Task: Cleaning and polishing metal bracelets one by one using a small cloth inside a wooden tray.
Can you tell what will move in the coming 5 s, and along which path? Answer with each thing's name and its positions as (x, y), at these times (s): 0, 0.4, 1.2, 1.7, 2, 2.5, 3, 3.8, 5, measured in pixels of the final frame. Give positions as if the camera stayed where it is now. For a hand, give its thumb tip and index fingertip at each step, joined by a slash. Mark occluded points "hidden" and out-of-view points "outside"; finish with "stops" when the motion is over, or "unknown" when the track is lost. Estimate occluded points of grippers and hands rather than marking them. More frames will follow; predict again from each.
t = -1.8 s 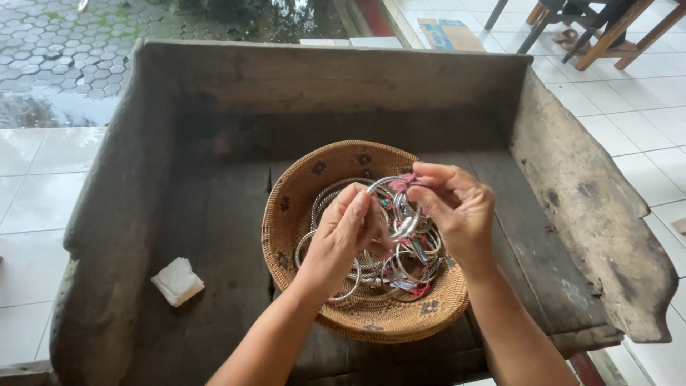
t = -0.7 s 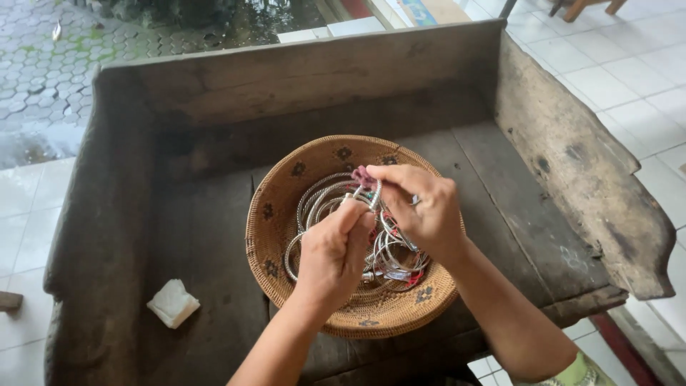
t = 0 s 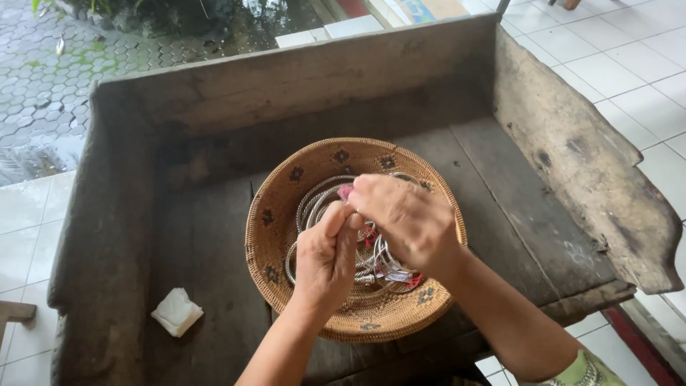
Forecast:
small pink polishing cloth: (345, 192) (362, 179) (356, 173) (351, 168) (345, 175) (360, 172) (357, 180) (356, 184) (366, 196)
twisted silver bracelet: (362, 200) (364, 198) (363, 202) (363, 205) (358, 197) (368, 198) (362, 206) (359, 205) (346, 189)
left hand: (356, 218)/(364, 228) (352, 217)/(374, 230) (366, 302)/(368, 339) (354, 232)/(355, 265) (359, 200)/(370, 223) (363, 206)/(375, 235) (356, 217)/(363, 248) (350, 211)/(354, 249) (365, 218)/(361, 180)
right hand: (355, 214)/(350, 200) (373, 180)/(365, 169) (426, 242)/(450, 218) (376, 186)/(368, 171) (363, 195)/(346, 173) (372, 186)/(359, 174) (371, 189)/(362, 170) (365, 195)/(357, 179) (367, 191)/(368, 183)

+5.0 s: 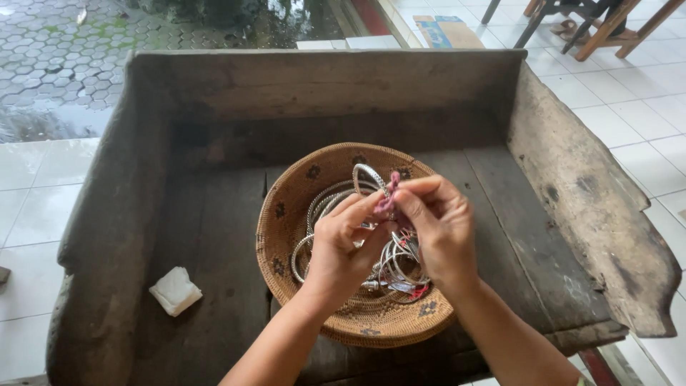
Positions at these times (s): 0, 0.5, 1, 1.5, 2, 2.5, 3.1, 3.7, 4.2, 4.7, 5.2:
small pink polishing cloth: (389, 200) (377, 201) (379, 201) (382, 200) (390, 194) (369, 199) (382, 194) (376, 202) (367, 208) (379, 190) (367, 204)
twisted silver bracelet: (371, 191) (364, 185) (369, 183) (371, 183) (381, 193) (357, 184) (372, 192) (368, 191) (355, 188) (369, 190) (372, 191)
left hand: (385, 222)/(389, 183) (384, 218)/(383, 178) (384, 219)/(385, 178) (382, 222)/(386, 180) (385, 225)/(386, 181) (375, 216)/(364, 176) (386, 228)/(384, 184) (382, 230)/(377, 174) (382, 221)/(370, 174) (388, 227)/(385, 181) (392, 232)/(385, 180)
right hand: (391, 196)/(393, 188) (389, 195)/(388, 190) (390, 196)/(391, 193) (377, 207)/(382, 193) (397, 191)/(387, 193) (382, 203)/(382, 195) (385, 192)/(385, 190) (382, 205)/(383, 199) (379, 205)/(379, 203) (386, 197)/(386, 199) (377, 205)/(382, 197)

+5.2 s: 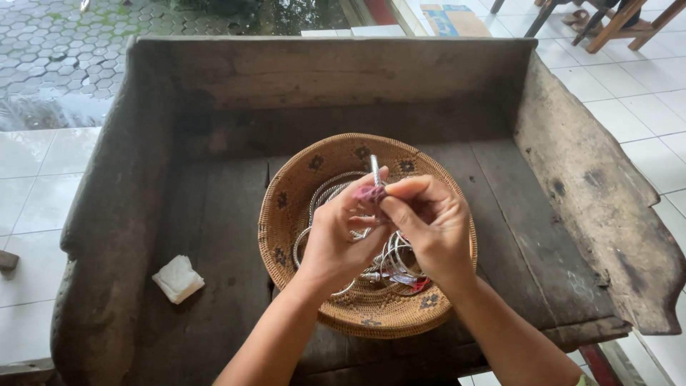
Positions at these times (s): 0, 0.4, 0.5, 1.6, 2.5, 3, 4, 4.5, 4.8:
small pink polishing cloth: (371, 196) (372, 191) (374, 192) (391, 199) (379, 199) (411, 178) (374, 187) (382, 192) (398, 188)
twisted silver bracelet: (376, 182) (380, 188) (376, 187) (398, 201) (398, 201) (397, 195) (390, 202) (394, 208) (396, 205)
left hand: (396, 224)/(390, 172) (397, 229)/(396, 208) (394, 225)/(392, 190) (400, 236)/(398, 227) (391, 220)/(396, 216) (385, 214)/(397, 208) (383, 210)/(391, 236) (391, 218)/(398, 235) (400, 224)/(399, 234)
right hand: (382, 197)/(386, 189) (385, 194)/(388, 191) (383, 198)/(386, 197) (395, 173)/(395, 186) (393, 192)/(395, 190) (426, 175)/(409, 169) (395, 198)/(381, 191) (403, 202)/(385, 189) (412, 190)/(396, 176)

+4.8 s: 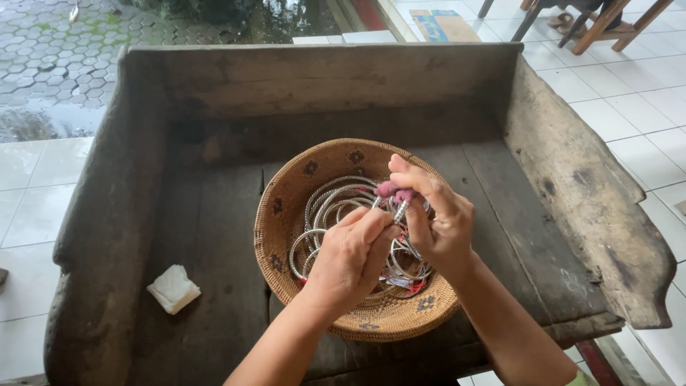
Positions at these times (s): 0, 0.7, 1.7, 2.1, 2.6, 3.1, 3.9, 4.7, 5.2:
small pink polishing cloth: (392, 192) (379, 187) (389, 181) (386, 182) (388, 181) (363, 185) (385, 181) (387, 171) (393, 187)
twisted silver bracelet: (391, 209) (389, 204) (391, 201) (385, 201) (391, 195) (391, 196) (389, 197) (387, 191) (379, 180)
left hand: (395, 227)/(395, 237) (383, 221)/(393, 224) (387, 218)/(398, 226) (379, 217)/(392, 231) (379, 217)/(395, 233) (369, 197)/(381, 219) (383, 219)/(392, 239) (375, 210)/(386, 220) (360, 200)/(380, 215)
right hand: (407, 194)/(391, 180) (392, 197)/(379, 179) (398, 177)/(387, 168) (395, 181)/(375, 176) (399, 175)/(380, 165) (380, 191)/(361, 178) (394, 179)/(379, 168) (398, 177)/(390, 164) (404, 181)/(403, 175)

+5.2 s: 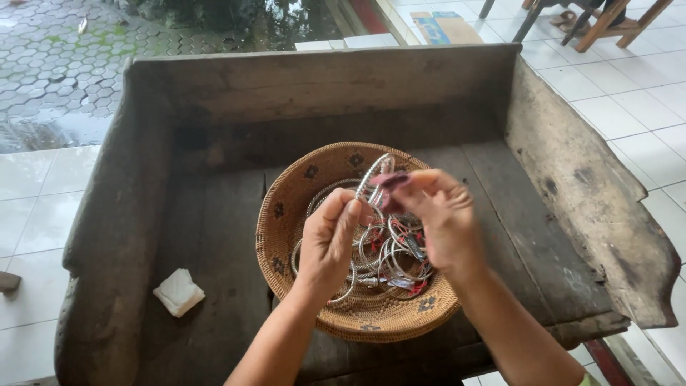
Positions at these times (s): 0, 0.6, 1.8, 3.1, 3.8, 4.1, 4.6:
small pink polishing cloth: (390, 189) (385, 174) (357, 194) (406, 170) (419, 196) (427, 172) (427, 176)
twisted silver bracelet: (374, 182) (391, 199) (380, 188) (400, 181) (409, 204) (415, 210) (415, 210)
twisted silver bracelet: (313, 257) (313, 257) (313, 257) hidden (319, 260) (343, 219) (390, 199)
left hand: (356, 202)/(376, 216) (381, 222)/(391, 234) (366, 213)/(377, 218) (360, 203)/(369, 189) (320, 237)/(325, 236) (326, 211)/(327, 198) (380, 203)/(372, 197)
right hand: (400, 183)/(399, 177) (396, 189)/(400, 188) (374, 202)/(377, 197) (406, 171)/(406, 169) (422, 193)/(419, 185) (424, 167)/(429, 163) (434, 172)/(434, 164)

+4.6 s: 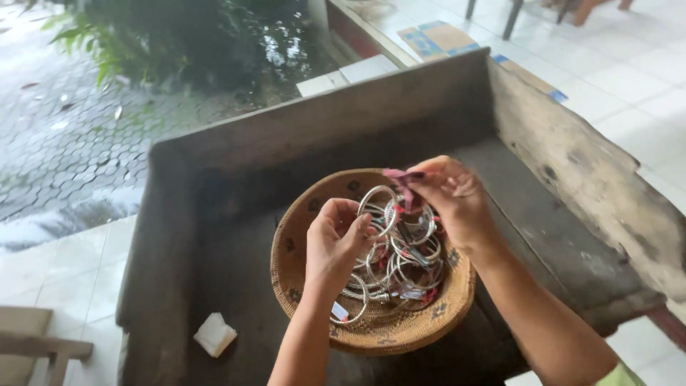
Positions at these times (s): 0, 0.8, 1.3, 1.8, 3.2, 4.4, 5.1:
small pink polishing cloth: (405, 184) (376, 191) (367, 193) (370, 192) (347, 201) (354, 214) (392, 181)
twisted silver bracelet: (377, 211) (379, 209) (375, 210) (372, 204) (357, 202) (325, 199) (332, 203)
left hand: (368, 216)/(362, 211) (381, 222)/(382, 221) (383, 227)/(382, 226) (367, 218)/(384, 236) (373, 222)/(377, 231) (346, 204)/(346, 198) (343, 209)/(365, 203)
right hand: (410, 180)/(409, 173) (382, 192)/(361, 187) (382, 193)/(365, 184) (374, 193)/(370, 186) (372, 213)/(351, 195) (374, 226)/(361, 209) (389, 178)/(397, 176)

